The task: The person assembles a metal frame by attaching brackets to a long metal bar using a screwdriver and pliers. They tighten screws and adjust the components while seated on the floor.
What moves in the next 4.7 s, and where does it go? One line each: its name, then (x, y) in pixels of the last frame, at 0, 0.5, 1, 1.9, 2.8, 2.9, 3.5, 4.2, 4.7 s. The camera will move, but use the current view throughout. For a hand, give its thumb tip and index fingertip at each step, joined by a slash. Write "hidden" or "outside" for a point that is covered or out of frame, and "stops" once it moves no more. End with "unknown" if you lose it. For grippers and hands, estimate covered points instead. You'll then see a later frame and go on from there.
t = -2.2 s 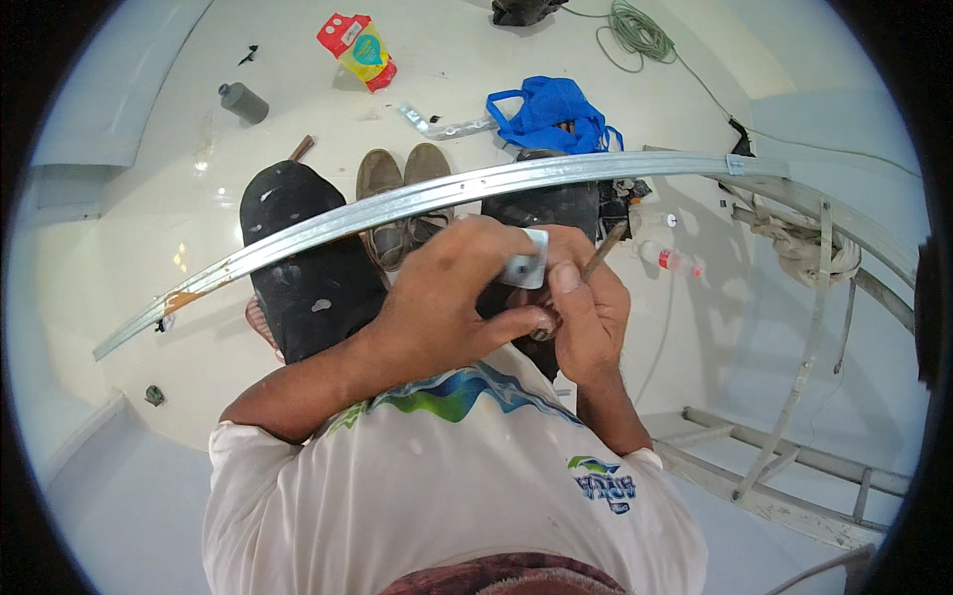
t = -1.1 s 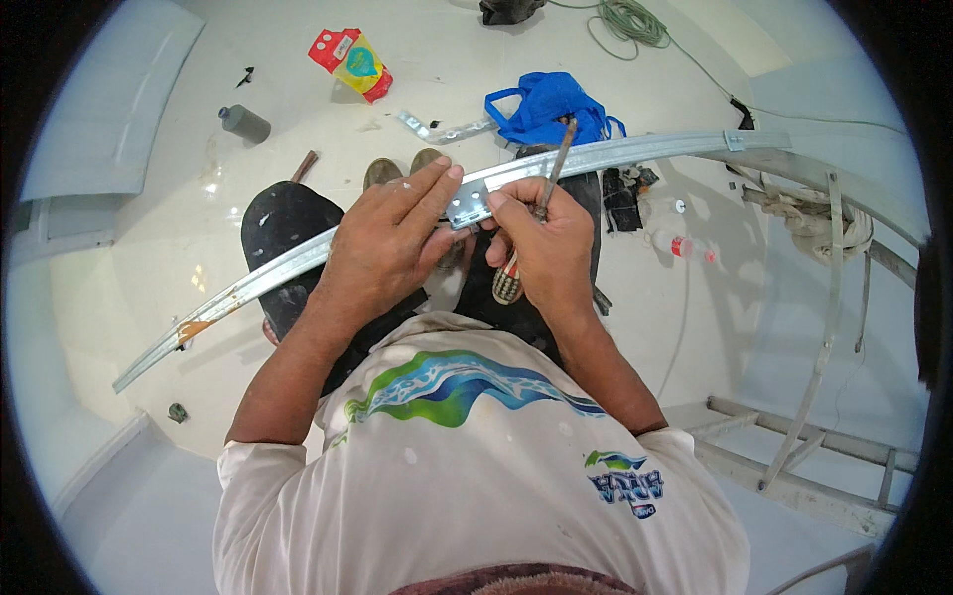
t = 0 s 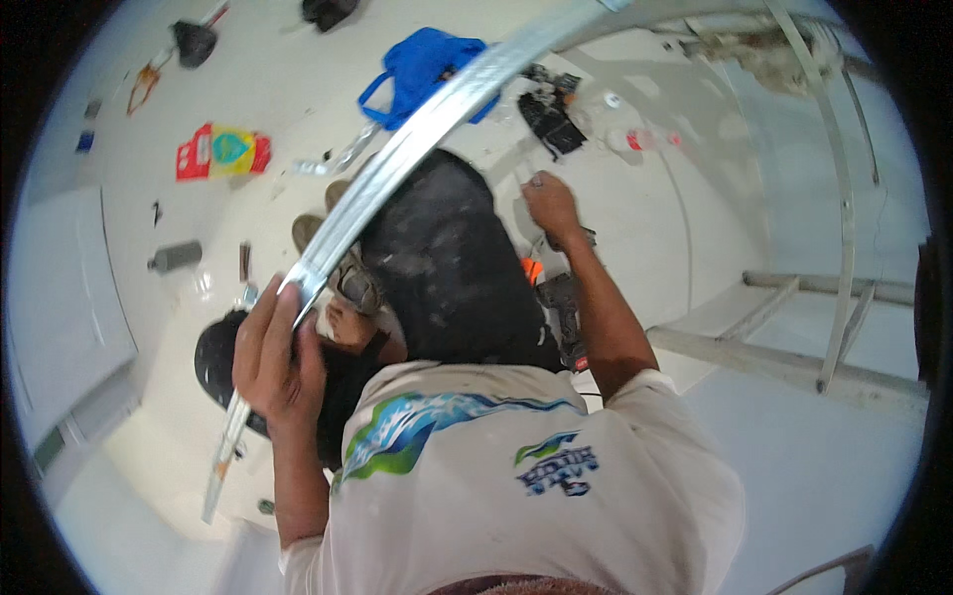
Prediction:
long silver metal bar: (310, 275) (280, 296) (288, 283) (308, 291) (308, 291) (308, 291) (308, 291) (308, 291) (309, 276)
small metal angle bracket: (302, 287) (263, 323) (270, 316) (354, 341) stops
screwdriver: (539, 201) (488, 170) (502, 178) (503, 321) (392, 403) (387, 403) (412, 371) (402, 370) (421, 329)
small silver screw: hidden hidden hidden hidden hidden hidden (313, 391) (314, 404) (362, 284)
left hand: (301, 317)/(288, 285) (270, 341)/(252, 310) (283, 338)/(240, 295) (479, 384)/(470, 352) (308, 410)/(314, 385) (305, 411)/(312, 384) (318, 407)/(322, 378) (331, 426)/(310, 375) (333, 321)/(274, 293)
right hand: (523, 185)/(528, 188) (484, 179)/(489, 171) (491, 175)/(494, 174) (484, 359)/(472, 348) (401, 392)/(400, 409) (400, 391)/(396, 408) (445, 391)/(407, 367) (428, 389)/(392, 365) (442, 356)/(408, 327)

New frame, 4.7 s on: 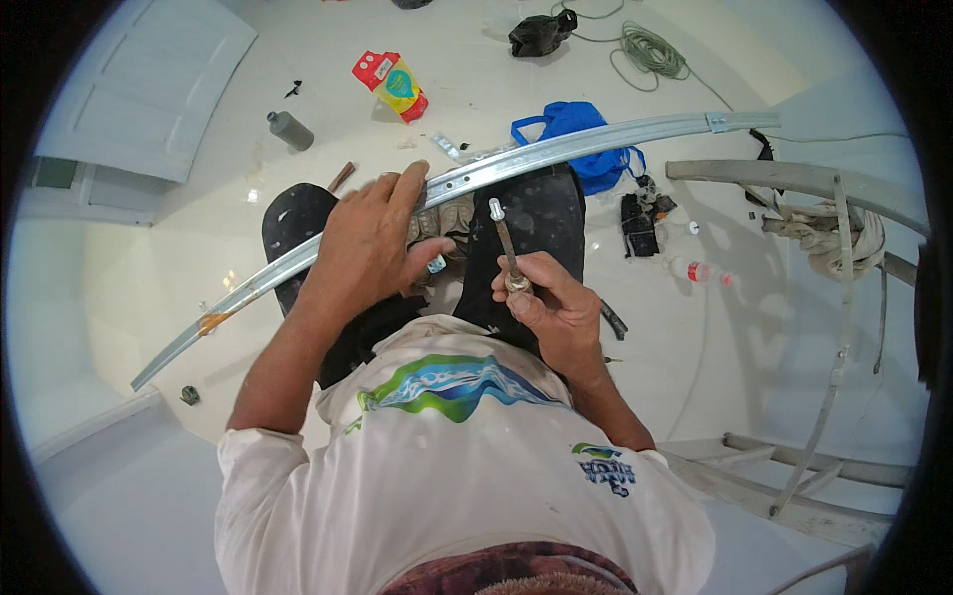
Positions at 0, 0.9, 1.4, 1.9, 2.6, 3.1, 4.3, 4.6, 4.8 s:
long silver metal bar: (456, 181) (436, 107) (445, 116) (456, 134) (462, 142) (461, 143) (586, 155) (565, 168) (563, 173)
screwdriver: (514, 268) (512, 214) (511, 203) (508, 200) (504, 197) (502, 198) (600, 192) (589, 201) (585, 206)
small silver screw: (496, 208) (495, 157) (497, 148) (495, 142) (490, 134) (489, 137) (611, 141) (578, 164) (574, 169)
left hand: (440, 229)/(421, 174) (402, 149)/(386, 125) (407, 161)/(395, 139) (417, 180)/(390, 159) (424, 188)/(395, 163) (422, 190)/(395, 165) (543, 200)/(529, 160) (537, 195)/(524, 159) (535, 195)/(522, 162)
right hand: (511, 301)/(509, 258) (509, 246)/(507, 209) (507, 232)/(505, 195) (505, 228)/(501, 191) (499, 230)/(496, 185) (499, 231)/(496, 185) (591, 206)/(587, 188) (603, 202)/(576, 172) (601, 179)/(572, 184)

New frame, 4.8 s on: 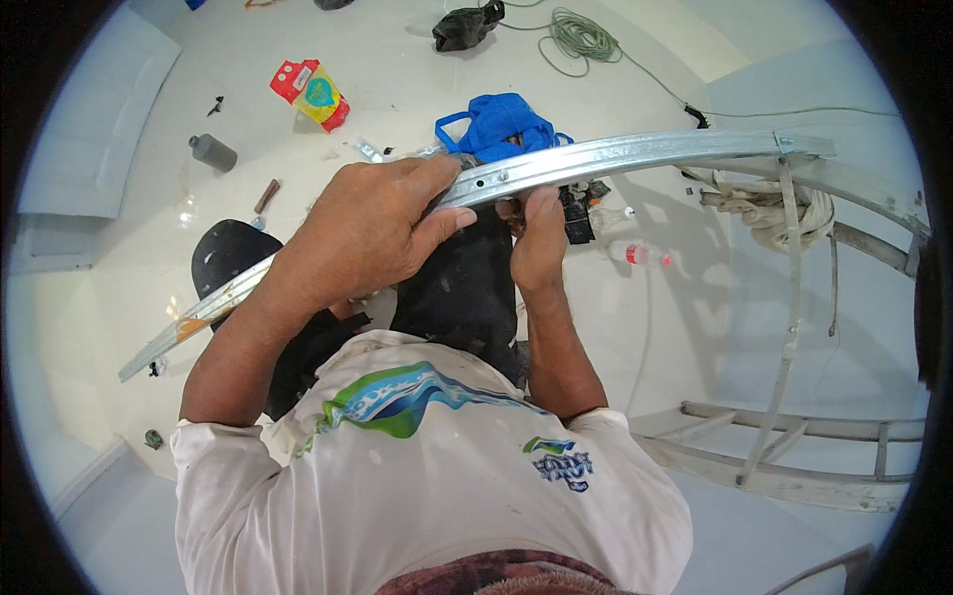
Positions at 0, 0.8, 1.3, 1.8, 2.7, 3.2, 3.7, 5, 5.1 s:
long silver metal bar: (490, 183) (481, 168) (485, 157) (464, 175) (443, 155) (444, 157) (446, 158) (453, 156) (454, 155)
small metal angle bracket: hidden hidden hidden hidden (399, 185) (438, 165) (442, 164) stops
small silver screw: (502, 176) (495, 160) (497, 151) (475, 169) (458, 149) hidden hidden (457, 156) (457, 155)
left hand: (461, 214)/(446, 178) (390, 239)/(388, 199) (373, 252)/(369, 241) (379, 261)/(377, 250) (370, 186)/(378, 162) (418, 158)/(423, 152) (423, 153)/(423, 151) (437, 141)/(416, 157) (440, 140)/(417, 157)
right hand: (531, 185)/(500, 190) (549, 149)/(507, 146) (529, 135)/(496, 144) (501, 156)/(474, 154) (475, 131)/(456, 154) (479, 142)/(448, 162) (480, 145)/(445, 163) stops

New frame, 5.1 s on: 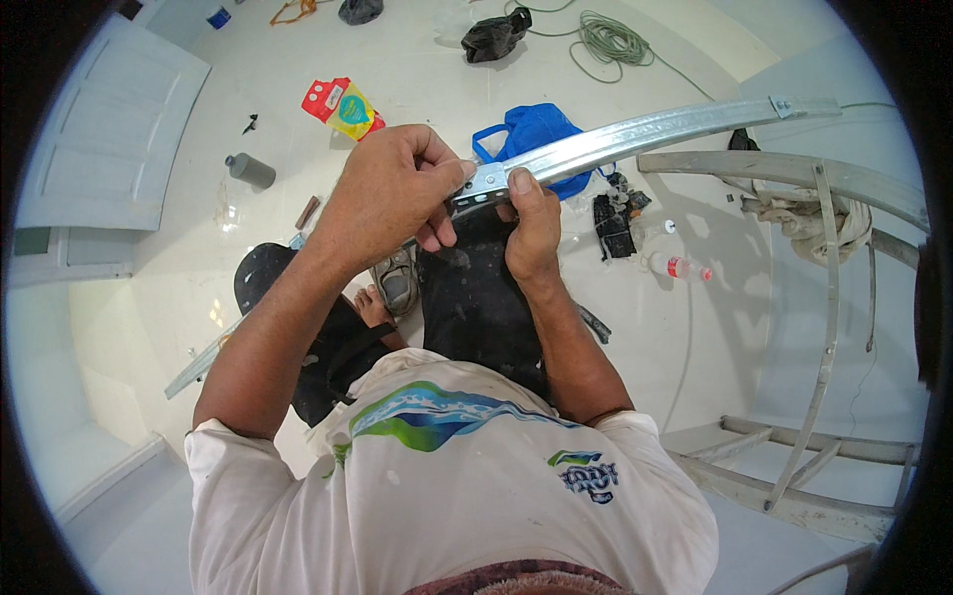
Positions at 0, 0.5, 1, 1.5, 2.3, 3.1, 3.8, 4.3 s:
long silver metal bar: (488, 178) (488, 179) (490, 183) (489, 185) (493, 189) (486, 201) (494, 219) (492, 218)
small metal angle bracket: (484, 186) (490, 186) (487, 202) (484, 200) (492, 194) (488, 201) (495, 221) (493, 218)
small silver screw: (491, 178) (493, 182) (494, 188) (494, 188) (491, 189) (496, 199) (503, 217) (495, 218)
left hand: (472, 167)/(451, 182) (467, 181)/(456, 174) (473, 186)/(491, 168) (474, 177)/(486, 164) (474, 187)/(491, 173) (488, 240)/(485, 183) (487, 244)/(493, 194) (480, 226)/(489, 198)
right hand: (519, 170)/(484, 186) (520, 176)/(490, 199) (523, 176)/(495, 193) (520, 182)/(489, 188) (523, 178)/(492, 194) (519, 194)/(489, 193) (526, 237)/(518, 204) (506, 234)/(506, 213)

